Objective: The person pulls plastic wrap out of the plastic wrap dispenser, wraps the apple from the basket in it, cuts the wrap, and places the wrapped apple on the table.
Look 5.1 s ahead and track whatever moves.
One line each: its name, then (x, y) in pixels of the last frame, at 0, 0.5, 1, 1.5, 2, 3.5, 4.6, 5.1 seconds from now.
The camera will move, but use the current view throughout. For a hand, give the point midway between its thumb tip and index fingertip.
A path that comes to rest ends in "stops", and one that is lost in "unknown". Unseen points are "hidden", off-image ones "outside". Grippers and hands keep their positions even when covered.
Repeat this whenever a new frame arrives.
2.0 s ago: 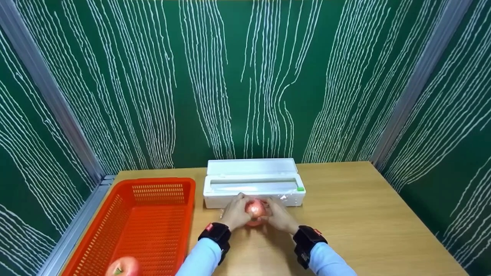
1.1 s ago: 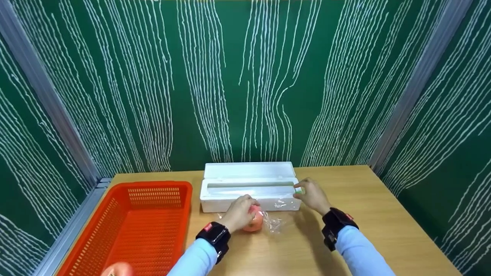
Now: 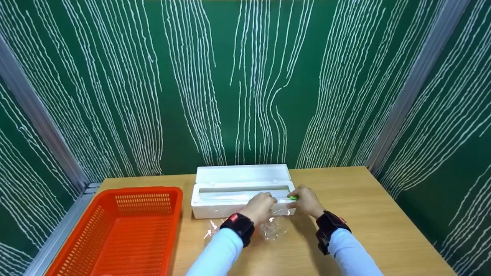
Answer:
clear plastic wrap sheet: (262, 226) (262, 226) (248, 207) (247, 210) (244, 211) (275, 212) (272, 212) (270, 212)
left hand: (284, 205) (302, 199) (299, 198) (299, 198) (297, 195) (288, 198) (283, 197) (282, 198)

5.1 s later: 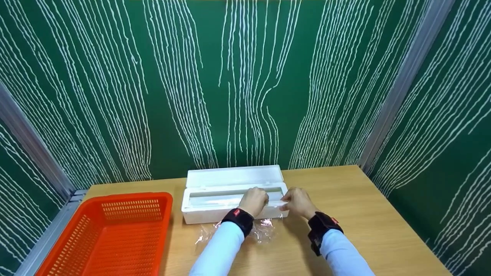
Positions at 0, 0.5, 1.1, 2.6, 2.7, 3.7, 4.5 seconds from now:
clear plastic wrap sheet: (256, 225) (251, 225) (250, 223) (245, 221) (244, 221) (239, 221) (239, 221)
left hand: (275, 200) (265, 201) (259, 201) (246, 202) (245, 202) (231, 202) (223, 203)

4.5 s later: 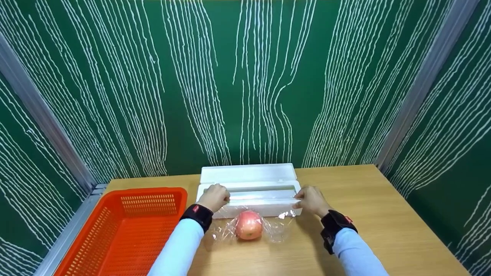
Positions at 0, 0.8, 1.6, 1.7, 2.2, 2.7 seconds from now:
left hand: (237, 200) (230, 199) (221, 199) (219, 199) stops

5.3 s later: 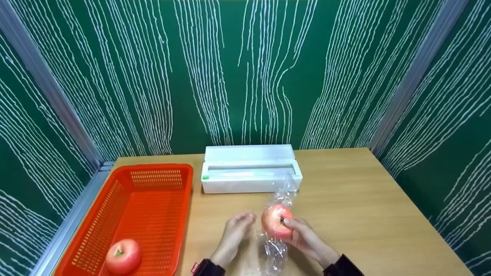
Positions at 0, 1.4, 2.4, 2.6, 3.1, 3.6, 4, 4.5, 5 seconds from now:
red apple: (277, 221) (270, 221) (277, 215) (275, 217) (272, 222) (267, 221) (262, 224) (257, 227) (267, 217)
left hand: (264, 213) (275, 212) (251, 229) (247, 213) (249, 207) (240, 204) (243, 205) (261, 210) (243, 204)
right hand: (289, 219) (282, 219) (292, 216) (290, 217) (287, 219) (283, 221) (277, 223) (272, 226) (282, 216)

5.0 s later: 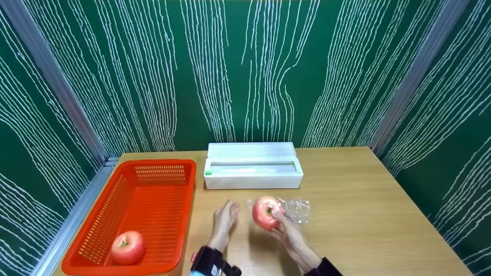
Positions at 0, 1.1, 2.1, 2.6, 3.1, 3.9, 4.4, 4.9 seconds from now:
red apple: (268, 212) (259, 218) (260, 216) (256, 221) (257, 220) (265, 222) (272, 222) (275, 223)
clear plastic wrap sheet: (283, 211) (278, 215) (278, 213) (275, 216) (274, 217) (277, 217) (274, 221) (276, 222)
left hand: (245, 199) (261, 202) (262, 209) (259, 213) (260, 213) (267, 217) (273, 215) (278, 216)
right hand: (283, 211) (275, 214) (289, 208) (306, 206) (303, 198) (303, 200) (294, 201) unknown

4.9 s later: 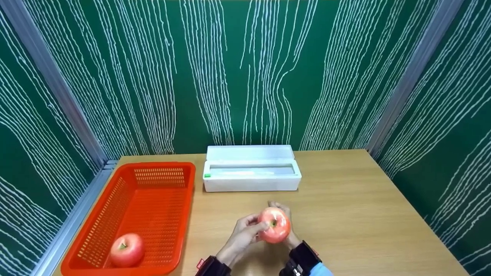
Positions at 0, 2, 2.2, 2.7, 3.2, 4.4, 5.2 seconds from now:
red apple: (274, 225) (259, 217) (260, 215) (261, 216) (255, 219) (270, 212) (325, 190)
clear plastic wrap sheet: (275, 224) (259, 217) (260, 215) (261, 216) (255, 219) (270, 212) (325, 190)
left hand: (277, 218) (262, 213) (261, 211) (257, 205) (255, 203) (256, 205) (262, 236)

